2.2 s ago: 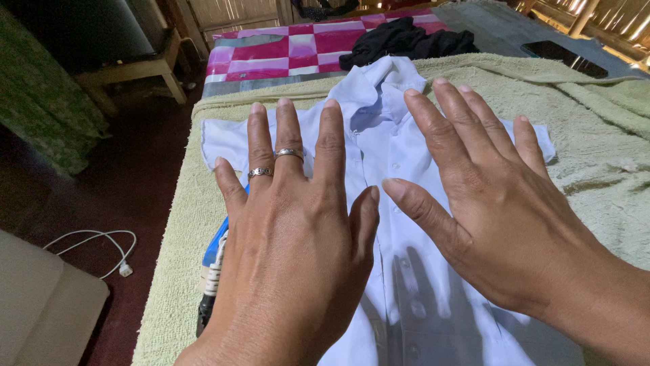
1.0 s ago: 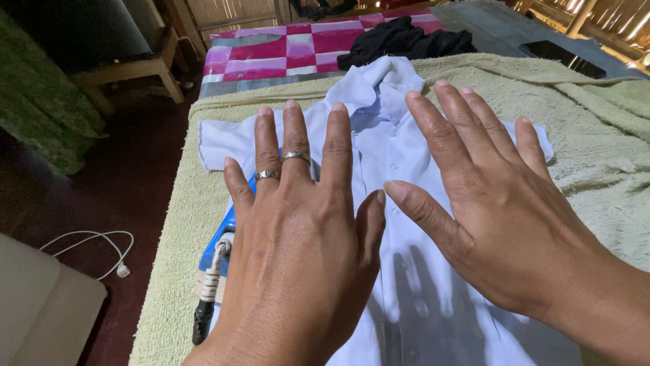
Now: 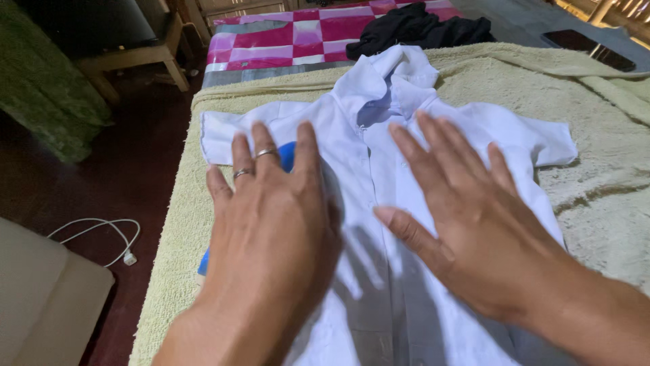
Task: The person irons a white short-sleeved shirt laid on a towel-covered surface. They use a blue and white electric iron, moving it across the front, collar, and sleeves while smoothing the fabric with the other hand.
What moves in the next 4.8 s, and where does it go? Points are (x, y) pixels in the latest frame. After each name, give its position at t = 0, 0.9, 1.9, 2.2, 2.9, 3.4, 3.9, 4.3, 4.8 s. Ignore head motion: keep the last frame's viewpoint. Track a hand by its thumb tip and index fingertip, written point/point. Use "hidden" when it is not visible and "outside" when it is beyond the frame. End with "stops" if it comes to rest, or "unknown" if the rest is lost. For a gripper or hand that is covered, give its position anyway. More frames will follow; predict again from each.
blue and white electric iron: (276, 203) (280, 248) (284, 259) (279, 223) (312, 240) (292, 286) (262, 313) (248, 269) (239, 278)
left hand: (321, 192)/(294, 120) (290, 199)/(272, 167) (287, 206)/(282, 177) (287, 167)/(282, 142) (331, 182)/(318, 155) (307, 218)/(304, 183) (268, 244)/(275, 217) (256, 202)/(259, 183) (246, 207)/(244, 188)
right hand: (384, 218)/(400, 131) (361, 297)/(348, 237) (364, 297)/(351, 239) (369, 303)/(355, 246) (361, 300)/(355, 248) (380, 300)/(368, 251) (380, 301)/(374, 263) (378, 299)/(379, 263) (386, 298)/(384, 264)

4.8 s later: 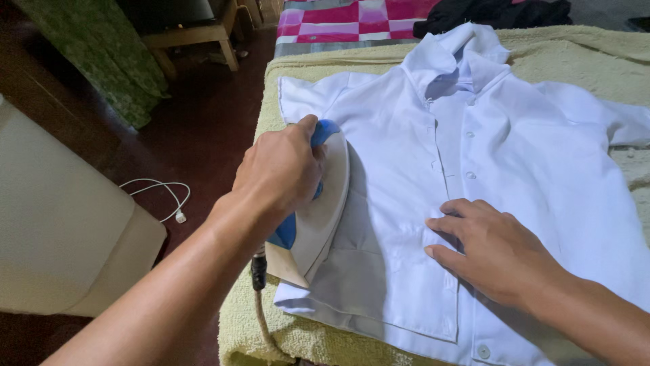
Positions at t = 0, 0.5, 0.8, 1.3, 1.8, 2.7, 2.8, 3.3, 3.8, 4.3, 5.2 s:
blue and white electric iron: (311, 201) (329, 217) (344, 202) (361, 205) (340, 260) (340, 266) (341, 277) (349, 280) (359, 290) (342, 296) (343, 203)
left hand: (320, 144)/(316, 132) (358, 177)/(359, 141) (372, 160)/(375, 127) (389, 163)/(396, 131) (378, 229)/(392, 191) (395, 226)/(334, 233) (391, 250)/(324, 252) (409, 276)/(343, 257) (406, 291)/(348, 260) (367, 303)/(317, 272) (389, 173)/(338, 182)
right hand: (430, 251)/(430, 224) (429, 251)/(428, 223) (438, 248)/(429, 217) (437, 248)/(441, 249) (437, 252)/(438, 253) (446, 293)/(456, 289) (450, 290)/(467, 292) (464, 286)/(477, 279) (449, 348)/(455, 322) (459, 358)/(459, 344) (459, 350)/(465, 343)

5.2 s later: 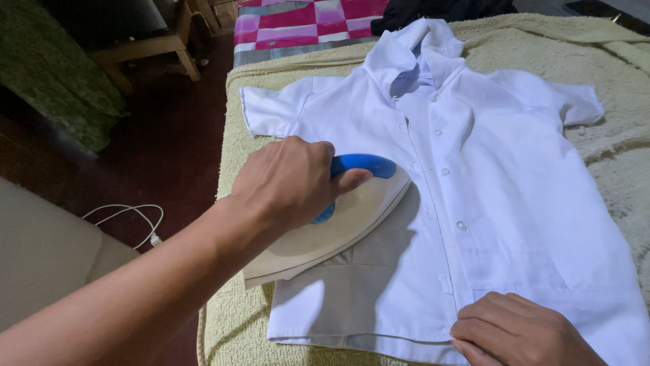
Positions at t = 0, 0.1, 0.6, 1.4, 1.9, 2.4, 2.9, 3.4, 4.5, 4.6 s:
blue and white electric iron: (327, 213) (327, 218) (321, 198) (311, 179) (311, 175) (304, 190) (298, 193) (312, 175) (363, 188) (363, 171)
left hand: (369, 178)/(319, 192) (371, 184)/(318, 194) (357, 147)/(313, 168) (321, 137)/(317, 113) (314, 132)/(310, 117) (317, 147)/(297, 119) (307, 152)/(301, 122) (322, 131)/(316, 111) (373, 140)/(365, 118) (373, 125)/(364, 108)
right hand: (459, 342)/(464, 334) (461, 344)/(468, 339) (457, 342)/(467, 340) (414, 241)/(396, 210) (414, 239)/(401, 211) (419, 242)/(401, 213) (396, 219)/(393, 188) (402, 217)/(393, 178) (413, 176)/(419, 185) (417, 174)/(422, 181)

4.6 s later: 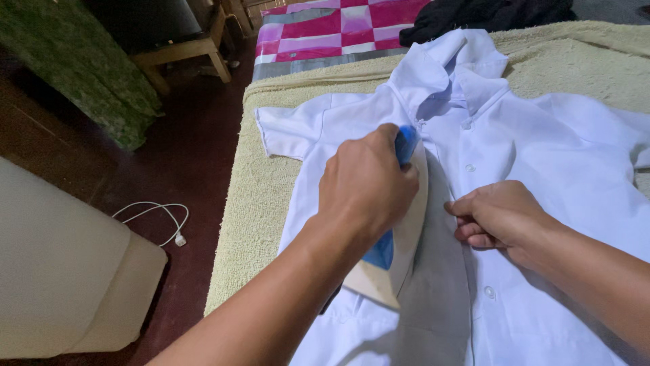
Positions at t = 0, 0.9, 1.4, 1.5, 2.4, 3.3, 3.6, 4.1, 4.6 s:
blue and white electric iron: (391, 216) (413, 215) (380, 154) (377, 161) (361, 168) (344, 136) (361, 137) (330, 134) (302, 135)
white short-sleeved shirt: (474, 226) (474, 224) (472, 217) (472, 215) (475, 209) (470, 226) (472, 227) stops
left hand: (405, 166)/(394, 143) (424, 163)/(410, 147) (392, 109)/(378, 97) (389, 116)/(377, 106) (370, 122)/(361, 109) (353, 87)/(342, 80) (369, 88)/(360, 77) (340, 90)/(330, 69) (304, 90)/(298, 73)
right hand: (450, 206)/(456, 215) (453, 230)/(454, 239) (452, 230)/(462, 244) (455, 228)/(463, 243) (431, 138)/(432, 142) (421, 115)/(430, 120) (413, 108)/(426, 114) (419, 106)/(433, 112) (431, 110)/(450, 120)

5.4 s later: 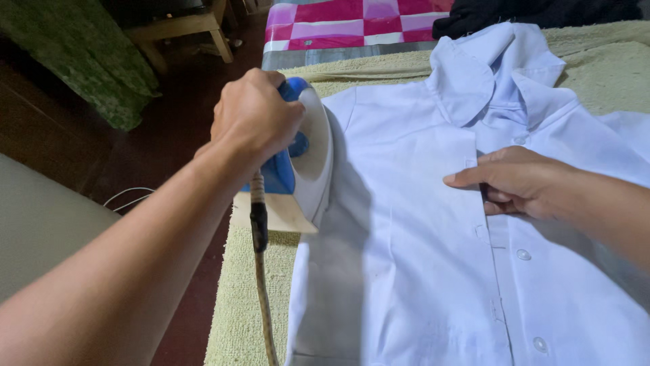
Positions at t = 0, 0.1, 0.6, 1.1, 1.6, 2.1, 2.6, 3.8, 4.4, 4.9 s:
blue and white electric iron: (290, 157) (284, 151) (339, 196) (349, 239) (364, 214) (392, 208) (429, 240) (347, 250) (329, 306) (360, 343)
white short-sleeved shirt: (515, 256) (512, 257) (528, 262) (529, 256) (520, 265) stops
left hand: (291, 109)/(285, 89) (293, 102)/(281, 76) (361, 139)/(342, 108) (366, 189)/(356, 145) (392, 168)/(381, 132) (417, 155)/(401, 118) (461, 180)/(442, 150) (361, 193)/(346, 160) (338, 250)/(319, 200) (379, 283)/(362, 238)
right hand: (447, 177)/(462, 183) (452, 181)/(468, 190) (464, 195)/(487, 216) (476, 201)/(497, 190) (428, 360)/(445, 272) outside/(447, 306) outside/(459, 331) outside/(453, 346) outside/(457, 347) outside/(462, 355)

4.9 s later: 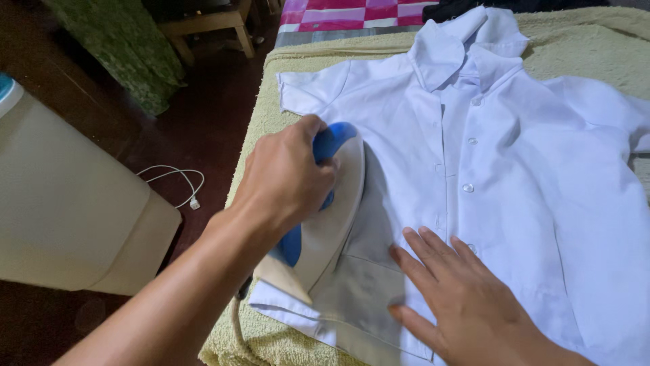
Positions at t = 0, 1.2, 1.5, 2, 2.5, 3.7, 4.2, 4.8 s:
blue and white electric iron: (317, 209) (361, 263) (364, 264) (386, 238) (389, 202) (397, 217) (395, 201) (367, 249)
white short-sleeved shirt: (465, 197) (465, 197) (461, 202) (458, 200) (454, 195) (458, 190) (452, 189) (453, 200)
left hand: (332, 160)/(325, 136) (385, 209)/(386, 179) (387, 207)/(389, 179) (410, 181)/(405, 152) (413, 150)/(405, 129) (403, 160)/(397, 140) (406, 152)/(400, 138) (387, 195)/(385, 162)
right hand: (399, 310)/(403, 250) (426, 299)/(449, 266) (435, 306)/(454, 278) (435, 311)/(452, 284) (433, 297)/(434, 282) (454, 148)/(458, 134) (441, 324)/(458, 267) (495, 249)/(503, 238)

